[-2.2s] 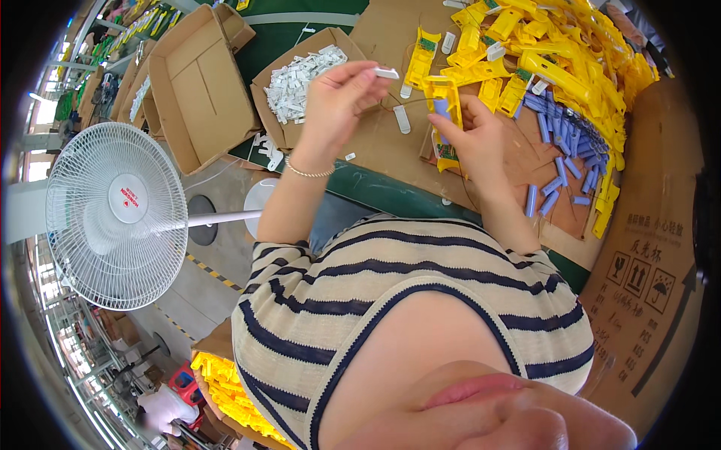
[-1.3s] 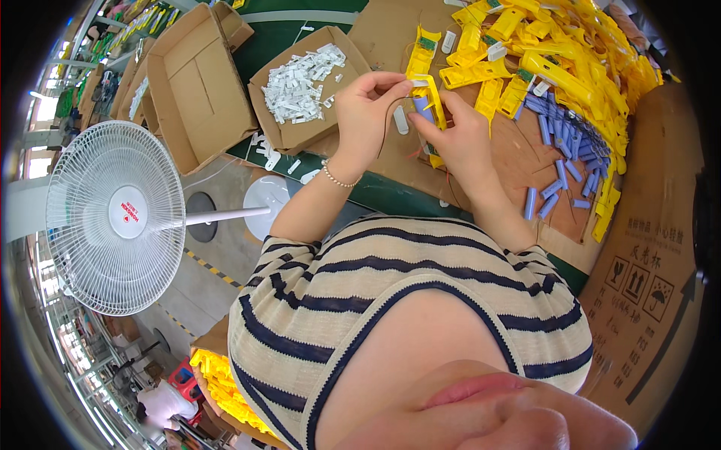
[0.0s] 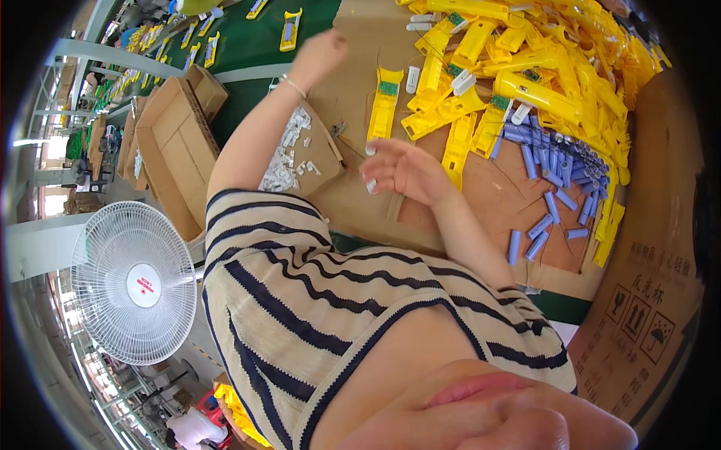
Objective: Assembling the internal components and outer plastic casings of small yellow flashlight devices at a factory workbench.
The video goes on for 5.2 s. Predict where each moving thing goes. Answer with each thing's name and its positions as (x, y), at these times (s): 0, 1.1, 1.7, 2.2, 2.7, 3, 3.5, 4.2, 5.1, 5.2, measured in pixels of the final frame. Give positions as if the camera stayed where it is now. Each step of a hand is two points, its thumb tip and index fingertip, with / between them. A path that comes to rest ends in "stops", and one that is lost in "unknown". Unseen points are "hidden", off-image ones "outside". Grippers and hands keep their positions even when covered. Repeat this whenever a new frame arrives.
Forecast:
yellow flashlight casing: (383, 108) (356, 107) (320, 162) (289, 163) (296, 149) (309, 161) (312, 164) (382, 160) (384, 227) (379, 228)
left hand: (342, 45)/(339, 37) (336, 119)/(339, 90) (310, 156)/(317, 119) (272, 152)/(291, 136) (296, 153)/(305, 141) (304, 158)/(315, 144) (304, 158)/(317, 145) (371, 185)/(378, 156) (347, 184)/(339, 171) (346, 187)/(339, 180)
right hand: (409, 149)/(370, 146) (458, 124)/(468, 106) (341, 218)/(343, 165) (377, 223)/(368, 209) (420, 171)/(416, 144) (434, 172)/(425, 144) (416, 164)/(416, 123) (405, 159)/(395, 148) (383, 200)/(371, 166) (383, 206)/(367, 175)

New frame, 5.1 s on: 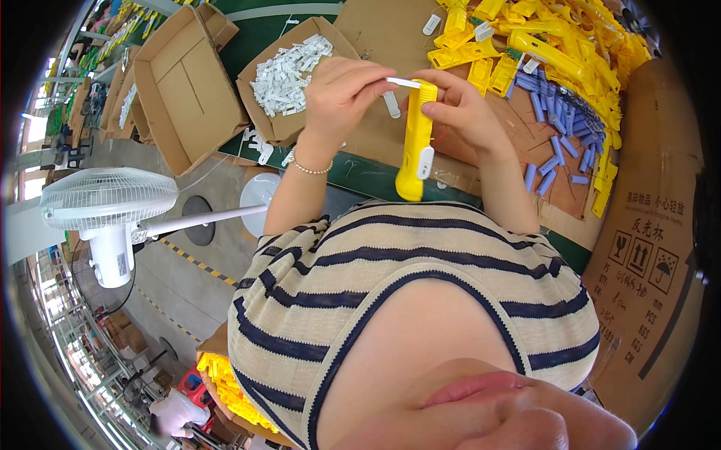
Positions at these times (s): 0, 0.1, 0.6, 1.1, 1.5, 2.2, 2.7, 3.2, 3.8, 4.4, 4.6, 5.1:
yellow flashlight casing: (417, 139) (413, 139) (414, 101) (408, 79) (397, 78) (398, 85) (412, 91) (427, 83) (424, 93) (425, 109) (441, 110) (439, 113)
blue cylindrical battery: hidden hidden hidden hidden hidden hidden (533, 104) (448, 89) (438, 93) (428, 103) (442, 95) (441, 99)
left hand: (388, 88)/(386, 70) (390, 88)/(386, 77) (425, 104)/(419, 69) (406, 97)/(407, 68) (392, 90)/(396, 68) (398, 98)/(398, 77) (410, 104)/(413, 86) (434, 117)/(424, 81) (429, 116)/(426, 85) (400, 106)/(408, 96) (317, 76)/(316, 71) (333, 88)/(337, 77)
right hand: (424, 106)/(409, 78) (424, 110)/(405, 85) (428, 74)/(427, 52) (419, 91)/(417, 84) (408, 110)/(412, 108) (459, 99)/(463, 95) (525, 112)/(529, 107) (436, 101)/(438, 88) (436, 90)/(441, 77) (428, 98)/(422, 92) (449, 88)/(438, 81) (445, 95)/(439, 90)

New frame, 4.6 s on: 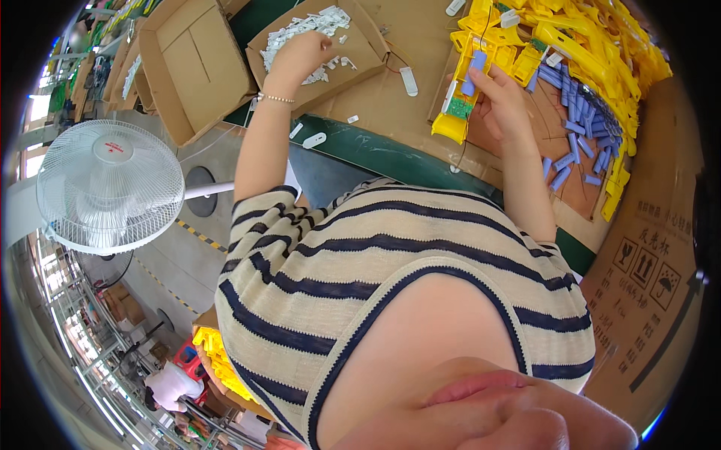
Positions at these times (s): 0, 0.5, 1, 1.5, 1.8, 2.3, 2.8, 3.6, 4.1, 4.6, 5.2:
yellow flashlight casing: (466, 90) (464, 94) (462, 99) (445, 98) (444, 102) (444, 98) (439, 116) outside outside stops
blue cylindrical battery: (473, 73) (471, 79) (466, 90) (442, 87) (436, 88) (436, 88) (431, 101) outside outside stops
small white plastic clip: hidden (351, 63) (374, 37) (420, 55) (426, 58) (428, 62) (421, 66) hidden hidden hidden hidden
yellow flashlight casing: hidden hidden hidden hidden hidden hidden hidden outside (496, 14) outside outside
left hand: (333, 47)/(332, 41) (350, 60)/(354, 50) (371, 37)/(375, 34) (410, 66)/(409, 53) (414, 70)/(412, 63) (426, 70)/(421, 63) (422, 69)/(423, 57) outside (473, 6)/(501, 13) outside outside
right hand: (472, 71)/(461, 62) (467, 77)/(461, 71) (460, 94)/(455, 77) (433, 104)/(433, 78) (430, 103)/(432, 81) (429, 100)/(441, 85) (427, 106)/(418, 97) (477, 74)/(436, 71) (456, 81)/(422, 81) (454, 84)/(421, 83) (439, 56)/(448, 21)

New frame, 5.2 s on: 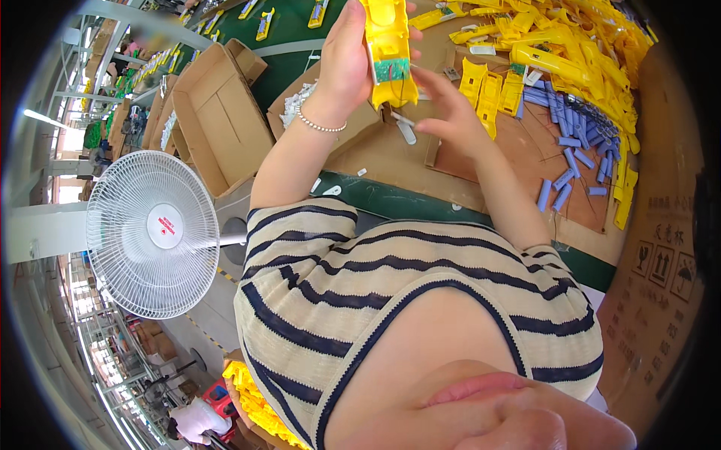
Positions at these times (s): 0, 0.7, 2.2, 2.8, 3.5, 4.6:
yellow flashlight casing: (389, 47) (369, 56) (419, 166) (420, 114) (419, 113) (418, 123)
left hand: (351, 2)/outside (359, 50)/(373, 27) (428, 140)/(435, 121) (435, 131)/(426, 94) (424, 122)/(427, 100) (423, 136)/(423, 114)
right hand: (418, 107)/(421, 72) (460, 133)/(436, 92) (452, 118)/(434, 104) (434, 122)/(437, 108) (436, 125)/(439, 123) (508, 111)/(515, 97)

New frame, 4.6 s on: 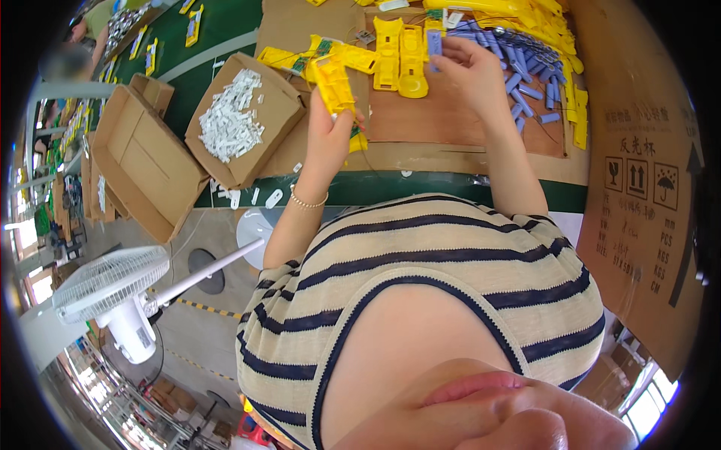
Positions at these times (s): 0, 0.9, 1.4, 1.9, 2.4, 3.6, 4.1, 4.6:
yellow flashlight casing: (338, 99) (349, 82) (354, 123) (382, 98) (355, 115) (361, 104) (342, 68) (229, 11)
blue cylindrical battery: (435, 48) (360, 91) (362, 119) (387, 88) (362, 113) (351, 96) (326, 63) (227, 14)
small white plastic clip: hidden hidden hidden hidden (241, 78) (344, 71) (305, 45) hidden
left hand: (349, 109)/(343, 87) (374, 109)/(346, 68) (370, 152)/(371, 116) (211, 116)/(208, 113) (240, 87)/(242, 79) (336, 76)/(329, 68) (302, 53)/(303, 52) (222, 27)/(223, 29)
right hand: (436, 59)/(439, 43) (367, 98)/(368, 86) (368, 115)/(353, 100) (390, 82)/(379, 77) (371, 121)/(360, 99) (351, 109)/(351, 85) (375, 57)/(351, 75) (402, 48)/(365, 61)

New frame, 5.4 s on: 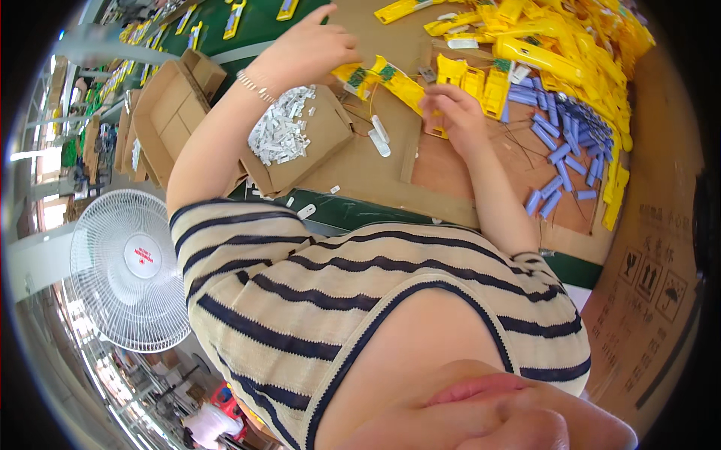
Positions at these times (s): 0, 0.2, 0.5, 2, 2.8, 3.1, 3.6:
yellow flashlight casing: (354, 78) (381, 80) (430, 57) (336, 87) (348, 77) (375, 93) (377, 108)
left hand: (326, 75)/(359, 57) (345, 97)/(381, 83) (438, 120)/(469, 39) (311, 79)/(314, 71) (332, 77)/(326, 63) (370, 109)/(369, 72) (398, 149)/(337, 58)
right hand: (440, 99)/(420, 88) (385, 125)/(403, 70) (397, 132)/(419, 83) (408, 176)/(413, 113) (425, 166)/(409, 121) (490, 137)/(464, 95) (515, 142)/(482, 88)

